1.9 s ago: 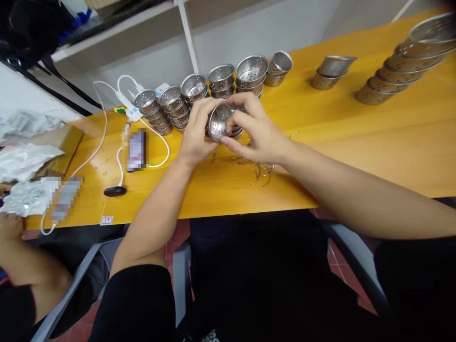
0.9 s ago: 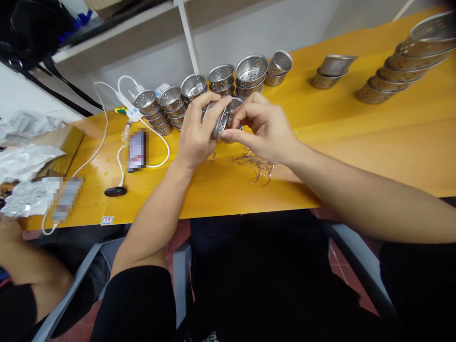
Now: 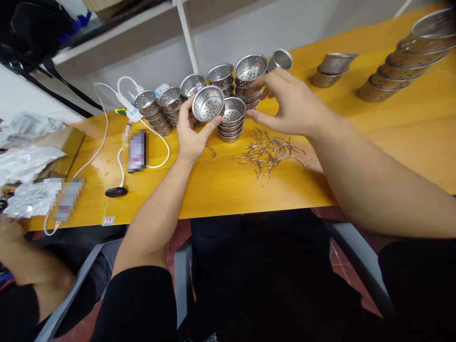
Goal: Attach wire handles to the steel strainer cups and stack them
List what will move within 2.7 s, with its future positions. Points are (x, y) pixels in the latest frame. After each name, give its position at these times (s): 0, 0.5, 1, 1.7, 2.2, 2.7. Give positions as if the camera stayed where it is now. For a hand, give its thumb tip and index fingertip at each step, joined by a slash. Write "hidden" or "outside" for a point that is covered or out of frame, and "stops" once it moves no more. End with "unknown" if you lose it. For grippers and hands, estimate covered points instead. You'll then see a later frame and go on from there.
perforated steel strainer cup: (208, 105) (227, 105) (231, 107) stops
stack of steel strainer cups: (232, 121) (232, 121) (232, 121) (232, 135) (231, 132) (233, 131)
left hand: (215, 122)/(201, 91) (224, 120)/(212, 88) (229, 133)/(221, 99) (235, 138)/(229, 109) (236, 146)/(226, 112) (231, 145)/(226, 116)
right hand: (243, 117)/(242, 95) (233, 124)/(224, 101) (223, 138)/(216, 113) (224, 135)/(222, 125) (230, 144)/(226, 87) (230, 154)/(220, 105)

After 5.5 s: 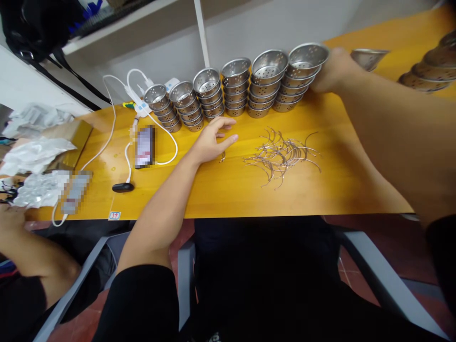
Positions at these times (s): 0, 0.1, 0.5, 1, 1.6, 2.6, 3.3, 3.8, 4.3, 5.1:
perforated steel strainer cup: hidden hidden (340, 94) (285, 105) (237, 123) (236, 126) (231, 123) (230, 122) (233, 123) hidden
perforated steel strainer cup: hidden hidden (325, 110) (331, 110) (341, 109) (341, 109) (341, 109) (333, 112) (306, 116) (244, 123)
left hand: (234, 139)/(236, 124) (234, 139)/(236, 124) (235, 139)/(237, 126) (240, 143)/(239, 115) (240, 143)/(237, 106) (241, 141)/(240, 115) (232, 136)/(222, 111) (225, 133)/(222, 111) (230, 130)/(224, 112) (246, 144)/(246, 104)

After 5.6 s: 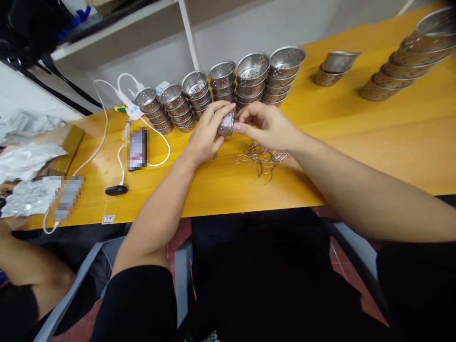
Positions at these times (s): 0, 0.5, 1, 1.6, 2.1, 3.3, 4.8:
perforated steel strainer cup: (339, 61) (339, 61) (339, 61) (339, 61) (339, 61) hidden (251, 83)
left hand: (229, 134)/(233, 106) (229, 136)/(226, 105) (226, 138)/(215, 112) (225, 135)/(212, 113) (227, 139)/(216, 115) (222, 134)/(215, 113) (232, 134)/(221, 96)
right hand: (231, 132)/(239, 130) (236, 137)/(242, 132) (247, 148)/(254, 138) (229, 142)/(223, 110) (232, 137)/(225, 125) (301, 58)/(296, 63) (257, 98)/(257, 94)

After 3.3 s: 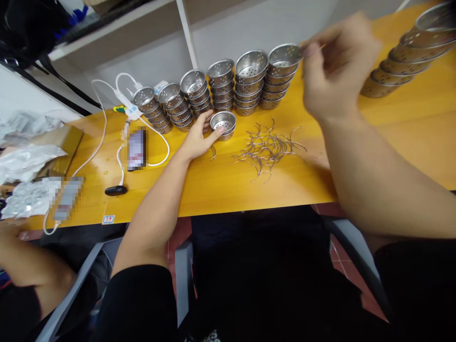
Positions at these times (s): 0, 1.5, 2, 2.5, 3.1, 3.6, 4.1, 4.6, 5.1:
perforated steel strainer cup: hidden (248, 82) (225, 118) (222, 117) (223, 118) (222, 118) (206, 110) (221, 116) (223, 117)
left hand: (221, 133)/(214, 113) (230, 133)/(219, 96) (234, 137)/(228, 102) (230, 135)/(227, 100) (235, 134)/(230, 104) (228, 137)/(224, 101) (213, 130)/(198, 100) (221, 134)/(213, 107) (222, 135)/(214, 107)
right hand: (299, 56)/(294, 61) (254, 97)/(255, 93) (219, 145)/(216, 132) (223, 141)/(222, 126) (221, 139)/(221, 122) (227, 141)/(229, 128) (240, 151)/(245, 140) (229, 130)/(224, 109) (231, 125)/(228, 115)

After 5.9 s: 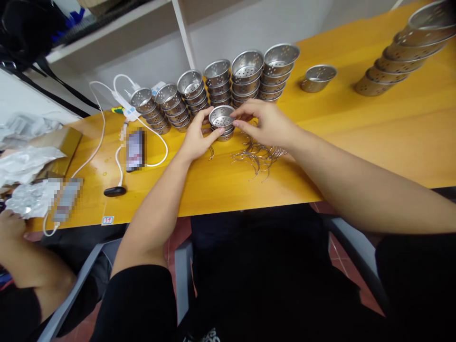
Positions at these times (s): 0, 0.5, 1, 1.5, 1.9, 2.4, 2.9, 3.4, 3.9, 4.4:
perforated steel strainer cup: (225, 132) (225, 132) (221, 124) stops
perforated steel strainer cup: (318, 79) (318, 79) (313, 81) hidden (224, 118) (221, 115) (222, 121) (223, 122) (206, 108) (209, 105)
left hand: (223, 134)/(215, 109) (222, 140)/(211, 106) (214, 128)/(206, 108) (218, 129)/(204, 98) (229, 142)/(225, 100) (227, 144)/(222, 97) (226, 146)/(226, 101) (229, 145)/(230, 105) (215, 126)/(200, 96) (213, 126)/(200, 98)
right hand: (228, 125)/(226, 122) (317, 53)/(305, 46) (303, 96)/(305, 93) (259, 68)/(266, 77) (220, 137)/(223, 133) (224, 147)/(223, 132) (225, 139)/(228, 130) (230, 139)/(227, 131) (243, 139)/(248, 127) (230, 135)/(228, 113)

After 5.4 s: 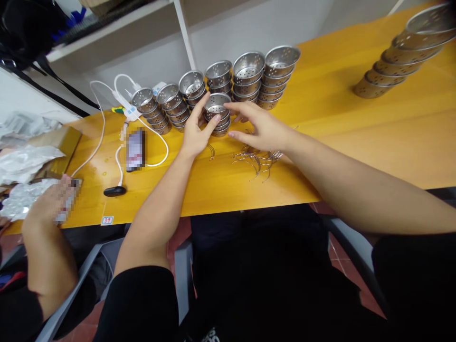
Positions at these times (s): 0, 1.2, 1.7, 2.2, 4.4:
perforated steel strainer cup: (220, 132) (234, 133) (236, 133) (301, 70) (296, 96)
perforated steel strainer cup: (220, 123) (233, 127) (236, 125) (319, 43) (300, 86)
perforated steel strainer cup: (219, 116) (233, 121) (237, 118) (330, 28) (306, 75)
perforated steel strainer cup: (217, 105) (232, 111) (236, 108) (345, 7) (315, 60)
tall stack of steel strainer cups: (396, 57) (396, 57) (396, 57) (396, 57) (375, 50)
left hand: (217, 121)/(212, 94) (227, 135)/(219, 97) (224, 139)/(215, 103) (224, 137)/(217, 108) (223, 140)/(220, 116)
right hand: (226, 139)/(218, 108) (228, 147)/(226, 92) (228, 141)/(226, 103) (296, 70)/(333, 6) (379, 0)/(365, 29)

